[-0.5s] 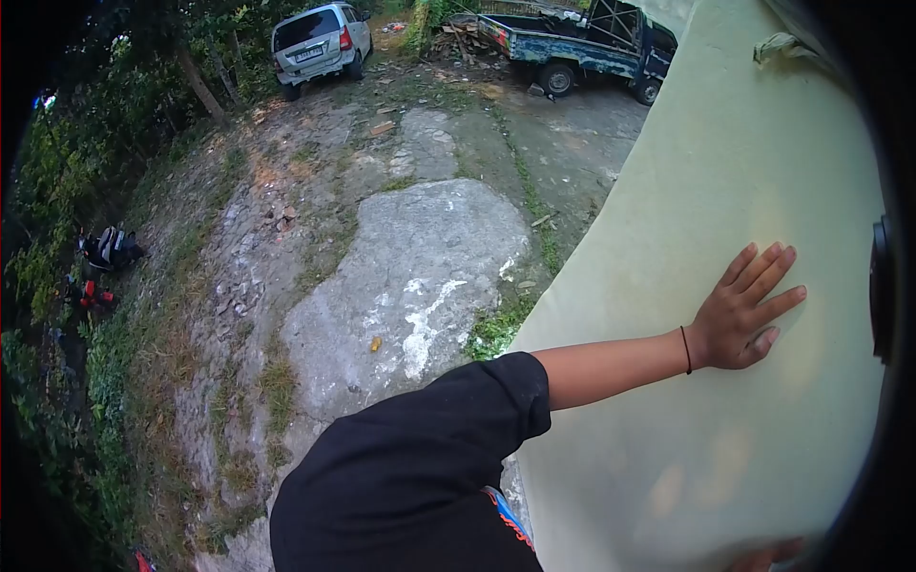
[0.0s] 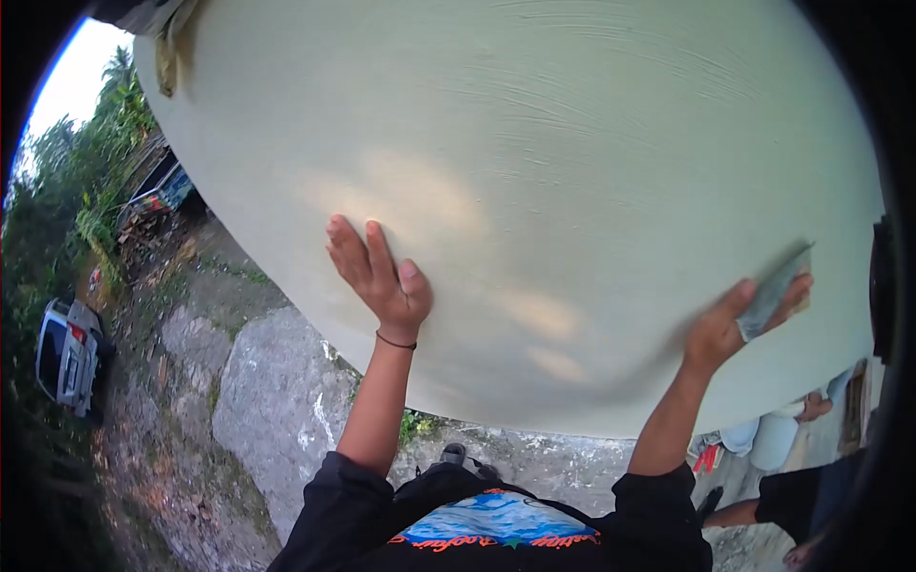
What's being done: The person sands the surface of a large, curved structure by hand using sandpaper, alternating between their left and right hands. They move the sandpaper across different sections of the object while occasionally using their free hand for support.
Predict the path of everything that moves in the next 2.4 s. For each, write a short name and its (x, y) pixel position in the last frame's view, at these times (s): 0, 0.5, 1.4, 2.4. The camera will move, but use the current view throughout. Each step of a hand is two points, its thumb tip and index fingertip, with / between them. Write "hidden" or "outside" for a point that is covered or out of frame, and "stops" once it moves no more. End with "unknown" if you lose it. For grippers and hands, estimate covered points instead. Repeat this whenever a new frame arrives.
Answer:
gray sandpaper sheet: (774, 290) (789, 310) (770, 319) (700, 342)
left hand: (408, 261)/(369, 218) (391, 286)/(361, 250) (386, 285)/(358, 257) (439, 307)/(360, 260)
right hand: (754, 280)/(800, 268) (774, 295)/(814, 288) (754, 304)/(797, 298) (686, 327)/(737, 320)

